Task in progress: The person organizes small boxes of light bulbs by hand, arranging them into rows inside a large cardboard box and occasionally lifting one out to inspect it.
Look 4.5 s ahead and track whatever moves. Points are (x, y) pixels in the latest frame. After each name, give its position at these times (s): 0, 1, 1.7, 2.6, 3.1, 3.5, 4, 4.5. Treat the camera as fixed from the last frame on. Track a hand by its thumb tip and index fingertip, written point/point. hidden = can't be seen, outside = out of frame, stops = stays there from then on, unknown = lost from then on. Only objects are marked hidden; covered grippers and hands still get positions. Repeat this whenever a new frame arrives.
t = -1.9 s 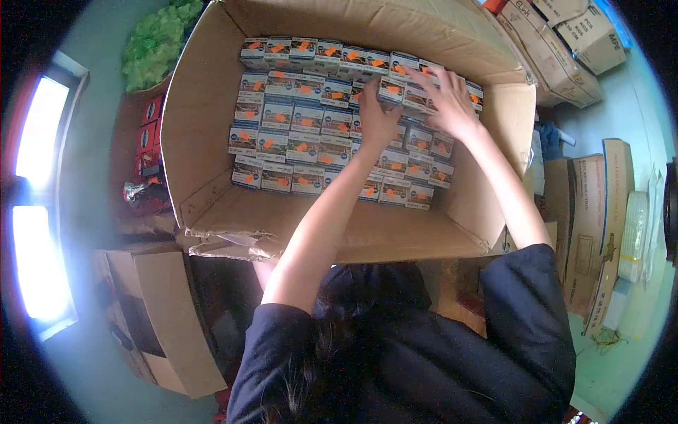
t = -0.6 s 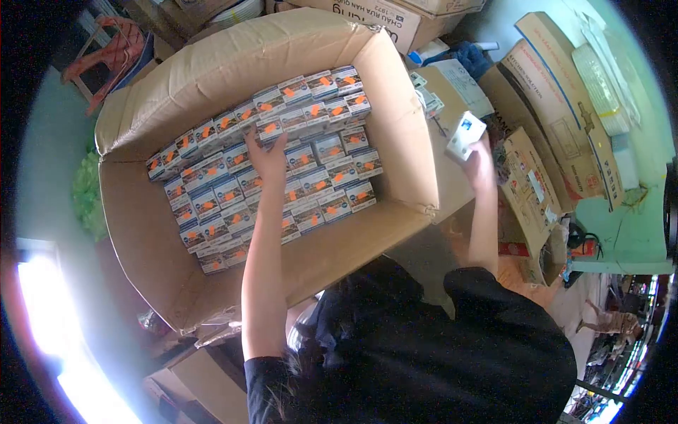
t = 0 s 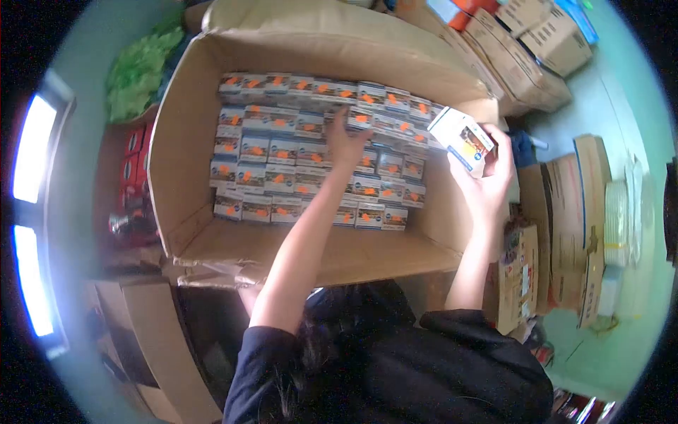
small light bulb box: (462, 139) (338, 116) (335, 115) hidden hidden (337, 116) stops
small light bulb box: hidden hidden hidden (309, 98) (312, 115) stops
left hand: (369, 134)/(346, 109) (359, 133)/(323, 116) (354, 121)/(320, 114) (340, 118)/(313, 117) (334, 118)/(300, 123) (340, 122)/(299, 110) (346, 121)/(297, 111) (349, 120)/(293, 114)
right hand: (453, 155)/(483, 124) (368, 133)/(355, 114) (485, 174)/(502, 161) (317, 107)/(315, 70) (326, 125)/(309, 106) (344, 118)/(334, 109) (538, 188)/(539, 180) (470, 164)/(499, 160)

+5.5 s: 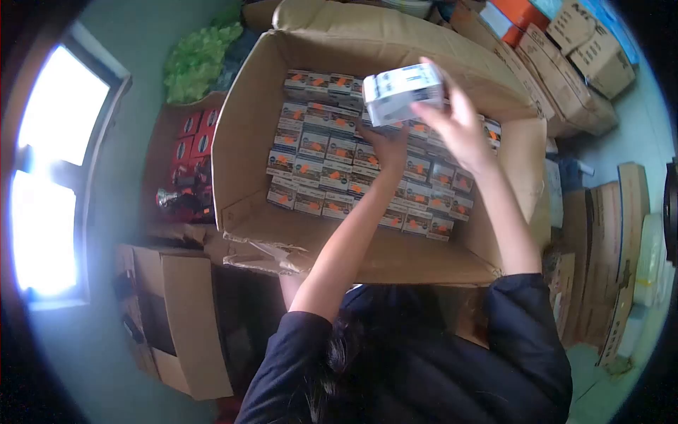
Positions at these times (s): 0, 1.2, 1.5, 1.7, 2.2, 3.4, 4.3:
small light bulb box: (403, 93) (357, 108) (353, 110) (354, 108) (372, 115) (349, 108) hidden
small light bulb box: hidden hidden hidden hidden (530, 168) (388, 94) (331, 106)
left hand: (405, 129)/(356, 121) (392, 124)/(378, 107) (400, 126)/(369, 106) (407, 123)/(355, 114) (411, 129)/(353, 124) (406, 129)/(350, 117) (411, 132)/(374, 118)
right hand: (415, 105)/(424, 65) (354, 125)/(345, 99) (357, 127)/(352, 103) (392, 132)/(375, 110) (551, 174)/(552, 174) (401, 109)/(409, 70) (331, 124)/(322, 100)

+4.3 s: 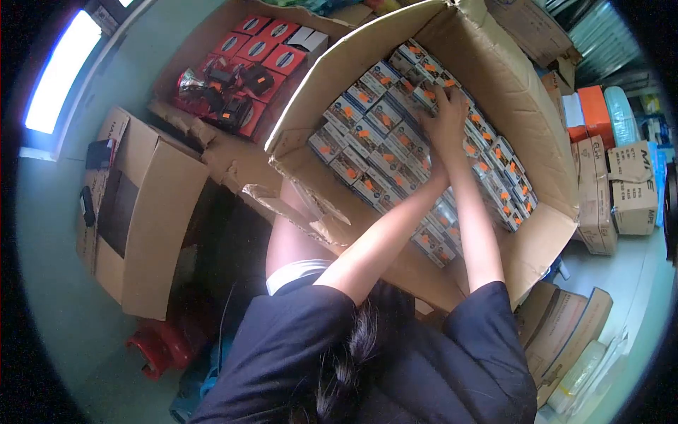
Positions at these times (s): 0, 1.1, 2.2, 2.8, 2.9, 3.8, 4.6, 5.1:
small light bulb box: hidden hidden hidden (447, 114) (446, 115) (423, 134) (438, 114) (444, 112)
small light bulb box: (428, 95) (431, 97) (432, 94) (418, 88) (416, 89) hidden hidden hidden
left hand: (477, 163)/(449, 129) (474, 153)/(444, 115) (449, 133)/(429, 103) (437, 128)/(452, 95) (433, 119)/(450, 95) (404, 128)/(445, 109) (408, 112)/(433, 117) (415, 121)/(443, 112)
right hand: (422, 112)/(431, 87) (426, 112)/(438, 91) (436, 109)/(444, 91) (466, 131)/(472, 125) (463, 142)/(467, 128) (469, 154)/(467, 138) (467, 152)/(441, 137) (468, 150)/(446, 130)

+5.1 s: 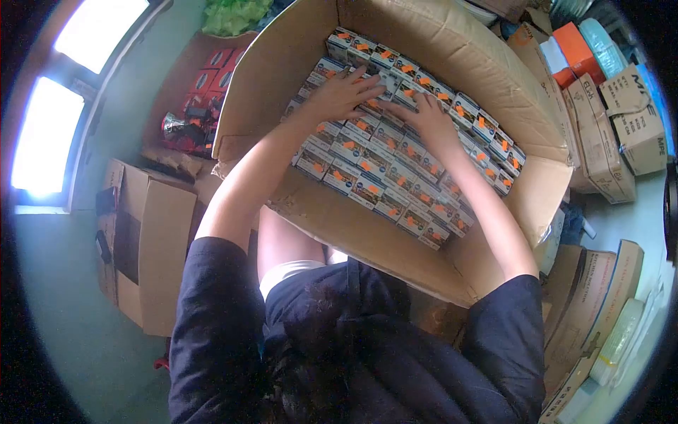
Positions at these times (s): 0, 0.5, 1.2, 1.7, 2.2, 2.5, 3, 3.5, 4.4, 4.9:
small light bulb box: (406, 96) (408, 97) (410, 100) (416, 100) (418, 106) (417, 106) (417, 106) (421, 104) (422, 110) (423, 110)
small light bulb box: (382, 87) (382, 95) (389, 93) (390, 95) (379, 81) (349, 69) (347, 74) (328, 72) (322, 88) (333, 106)
small light bulb box: hidden hidden hidden hidden (356, 83) (327, 74) (328, 79) (335, 56) (333, 64) (323, 71)
left hand: (361, 105)/(384, 88) (370, 101)/(392, 76) (386, 105)/(406, 84) (376, 107)/(389, 81) (364, 94)/(364, 65) (340, 84)/(336, 55) (340, 90)/(331, 64) (332, 74)/(328, 49) (314, 105)/(332, 66) (309, 113)/(305, 85)
right hand: (419, 117)/(385, 103) (430, 122)/(408, 101) (429, 123)/(406, 107) (428, 126)/(404, 107) (428, 124)/(412, 103) (427, 124)/(412, 103) (427, 122)/(411, 102) (427, 124)/(415, 100) stops

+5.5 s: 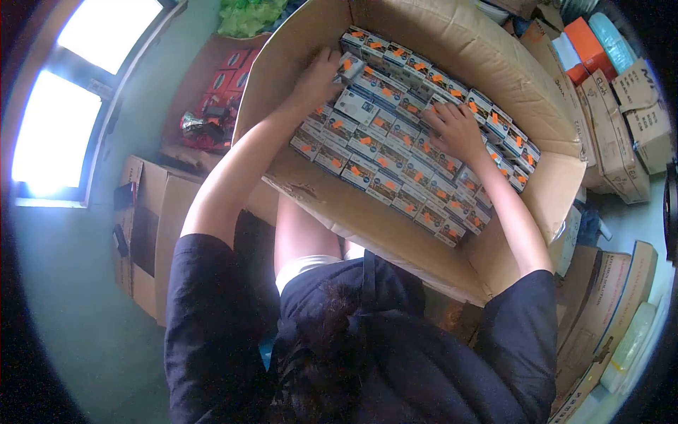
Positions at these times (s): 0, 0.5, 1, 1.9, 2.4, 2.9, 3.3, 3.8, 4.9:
small light bulb box: (435, 109) (436, 110) (435, 109) (433, 110) (423, 134) stops
small light bulb box: (356, 106) (356, 106) (356, 106) (356, 106) (356, 106) (356, 106) (356, 106) (356, 106) (339, 109)
small light bulb box: (350, 68) (365, 79) (378, 87) (361, 72) (359, 73) (356, 71) (343, 62) (338, 66) (340, 73)
left hand: (341, 86)/(338, 61) (366, 100)/(357, 53) (383, 101)/(370, 55) (365, 91)/(368, 69) (364, 91)/(367, 66) (342, 95)/(351, 58) (337, 88)/(324, 58) (334, 78)/(326, 62) (333, 76)/(329, 69)
right hand: (435, 133)/(427, 113) (437, 126)/(429, 109) (438, 128)/(430, 112) (431, 132)/(419, 111) (408, 161)/(393, 154) (376, 94)/(352, 88) (361, 73)/(340, 62) (354, 59)/(336, 52) (330, 121)/(345, 92)

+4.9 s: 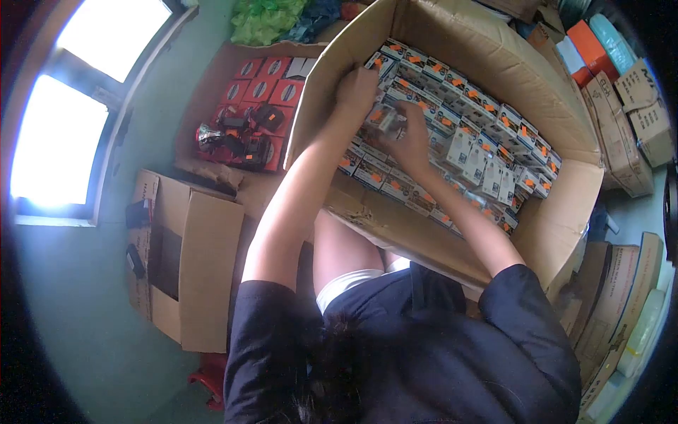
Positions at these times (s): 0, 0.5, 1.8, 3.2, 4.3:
small light bulb box: (476, 165) (476, 165) (476, 165) (353, 125) (356, 135)
small light bulb box: (459, 149) (459, 149) (459, 149) (365, 103) (366, 106)
small light bulb box: (388, 123) (373, 111) (374, 100) (376, 90) (375, 99)
left hand: (375, 88)/(370, 81) (369, 87)/(369, 75) (356, 111)/(384, 69) (358, 85)/(392, 69) (331, 135)/(360, 91)
right hand: (379, 134)/(395, 106) (368, 125)/(380, 103) (387, 126)/(400, 77) (328, 124)/(363, 117) (347, 156)/(363, 115)

